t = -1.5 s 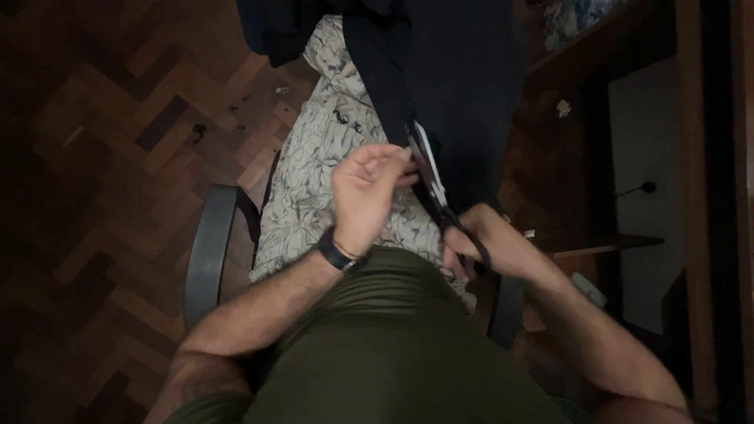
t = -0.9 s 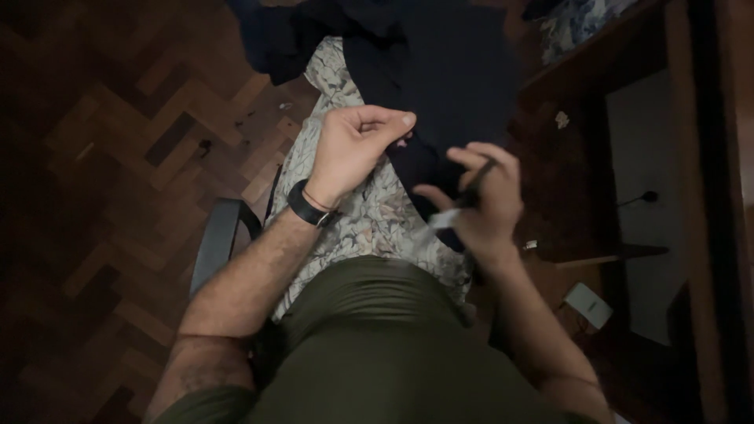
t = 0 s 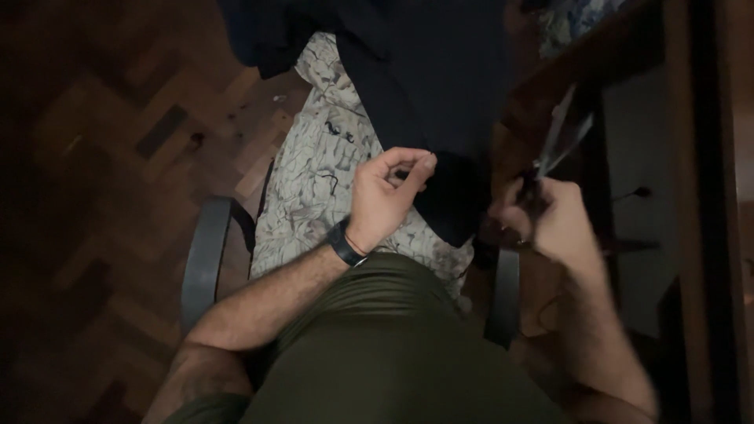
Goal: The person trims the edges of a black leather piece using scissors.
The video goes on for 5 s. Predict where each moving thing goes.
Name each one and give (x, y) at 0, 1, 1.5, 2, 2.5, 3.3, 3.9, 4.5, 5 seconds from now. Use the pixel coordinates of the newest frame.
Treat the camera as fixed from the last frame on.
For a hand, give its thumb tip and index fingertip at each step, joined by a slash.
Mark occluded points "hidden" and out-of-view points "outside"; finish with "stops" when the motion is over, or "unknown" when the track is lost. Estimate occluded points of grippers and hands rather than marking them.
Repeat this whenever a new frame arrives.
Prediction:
black-handled scissors: (542, 167) (462, 194) (466, 203) (456, 193) (448, 173) (437, 176) stops
left hand: (431, 163)/(434, 158) (402, 161)/(406, 155) (397, 139)/(398, 133) (405, 129)/(407, 119) (401, 96)/(407, 94) (392, 88)/(403, 92) (396, 93)/(404, 95) stops
right hand: (500, 206)/(510, 200) (470, 234)/(497, 258) (482, 238)/(489, 270) (471, 228)/(485, 260) (454, 201)/(472, 242) (438, 217)/(461, 248) (434, 224)/(461, 249) (432, 218)/(459, 248) (427, 221)/(457, 250)

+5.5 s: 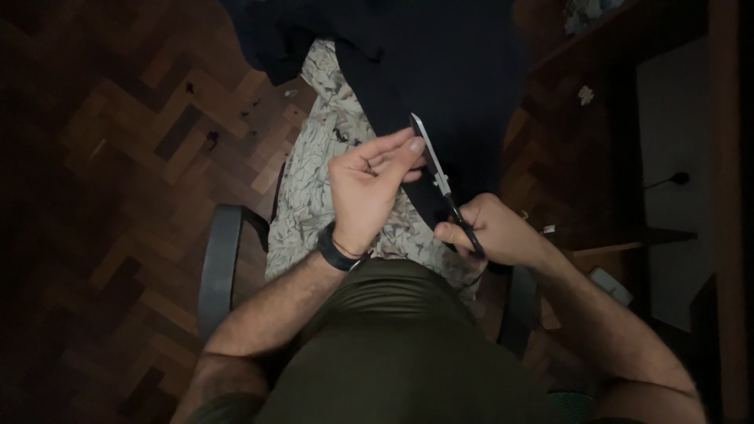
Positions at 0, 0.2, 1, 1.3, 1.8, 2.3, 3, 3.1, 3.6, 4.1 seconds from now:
black-handled scissors: (444, 186) (444, 188) (452, 208) (453, 200) (445, 187) (455, 221) (437, 172) (435, 168) (436, 172) (446, 180)
left hand: (414, 145)/(413, 128) (412, 143)/(415, 137) (308, 125)/(313, 116) (387, 138)/(383, 127) (400, 139)/(398, 133) (387, 124)/(381, 117) (401, 132)/(400, 128) (401, 130)/(399, 128) (409, 123)/(405, 116) (397, 100)/(398, 91)
right hand: (436, 230)/(469, 256) (435, 233)/(469, 260) (456, 242)/(478, 274) (461, 239)/(481, 272) (448, 227)/(472, 261) (465, 262)/(491, 287) (440, 211)/(464, 251) (437, 205)/(461, 247) (438, 208)/(459, 250) (451, 219)/(469, 253)

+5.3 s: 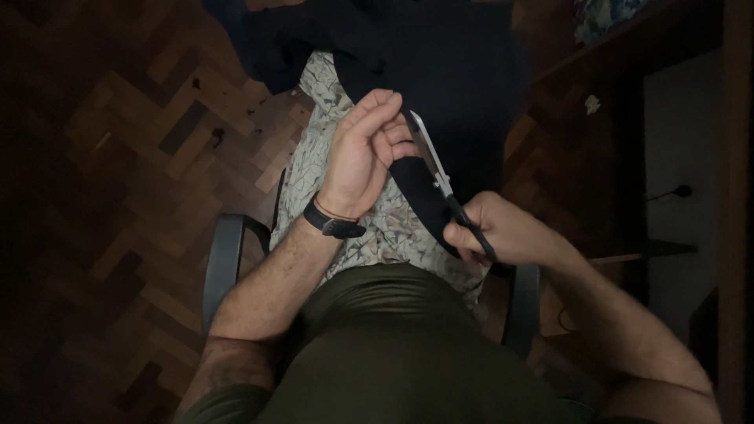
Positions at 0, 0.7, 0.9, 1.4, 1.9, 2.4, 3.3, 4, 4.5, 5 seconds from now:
black-handled scissors: (445, 187) (444, 188) (445, 188) (463, 224) (462, 203) (435, 172) (445, 174) (443, 180) (450, 184) (456, 176)
left hand: (391, 99)/(396, 107) (389, 99)/(393, 107) (388, 100)/(394, 105) (407, 136)/(411, 127) (401, 140)/(402, 133) (411, 149)/(409, 140) (427, 156)/(427, 153) (426, 160)/(427, 157) (431, 168)/(430, 164) (431, 168)/(430, 165)
right hand: (443, 232)/(470, 261) (440, 236)/(473, 259) (441, 236)/(474, 258) (466, 267)/(500, 286) (469, 242)/(495, 280) (435, 209)/(460, 258) (439, 209)/(466, 260) (435, 216)/(463, 260) (448, 214)/(461, 273) (453, 202)/(483, 268)

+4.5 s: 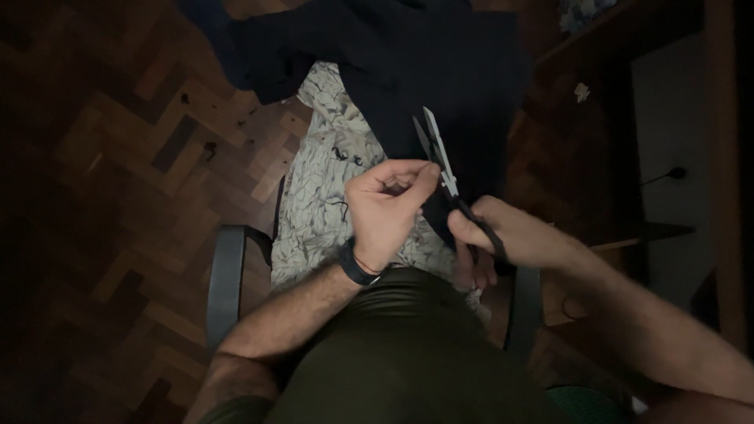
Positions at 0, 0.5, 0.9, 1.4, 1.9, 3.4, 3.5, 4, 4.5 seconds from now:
black-handled scissors: (451, 186) (457, 178) (453, 171) (458, 171) (452, 160) (443, 153) stops
left hand: (432, 171)/(430, 167) (432, 171)/(430, 168) (432, 173)/(430, 169) (430, 175)/(428, 171) (432, 176)/(431, 172) (432, 186)/(428, 183) (429, 186)/(427, 183) (430, 191)/(426, 187) (435, 197)/(432, 192)
right hand: (452, 216)/(467, 274) (456, 204)/(488, 268) (451, 204)/(491, 261) (455, 205)/(504, 253) (456, 187)/(494, 242) (455, 168)/(485, 233) (459, 166)/(483, 232) (463, 162)/(480, 231) (454, 163)/(483, 223)

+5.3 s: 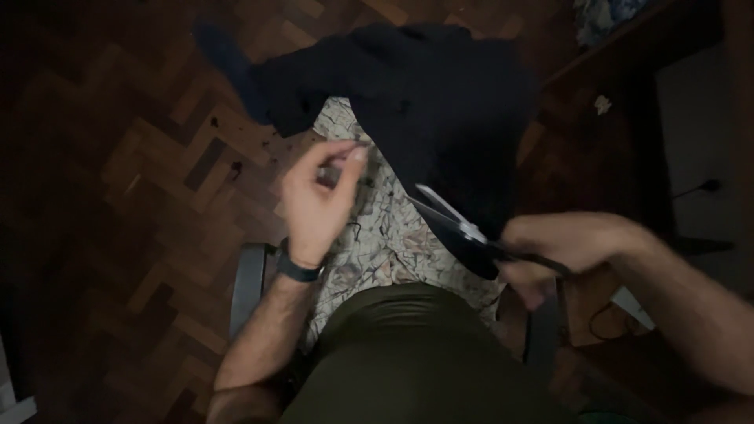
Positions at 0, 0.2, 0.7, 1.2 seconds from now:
black-handled scissors: (475, 234) (603, 147) (528, 215) (512, 264)
large black leather piece: (436, 120) (436, 129) (429, 161) (424, 149)
left hand: (357, 151)/(343, 136) (392, 114)/(390, 114) (384, 62)/(383, 99) (371, 121)/(391, 129)
right hand: (505, 266)/(533, 290) (523, 248)/(531, 233) (467, 170)/(490, 188) (470, 217)/(480, 204)

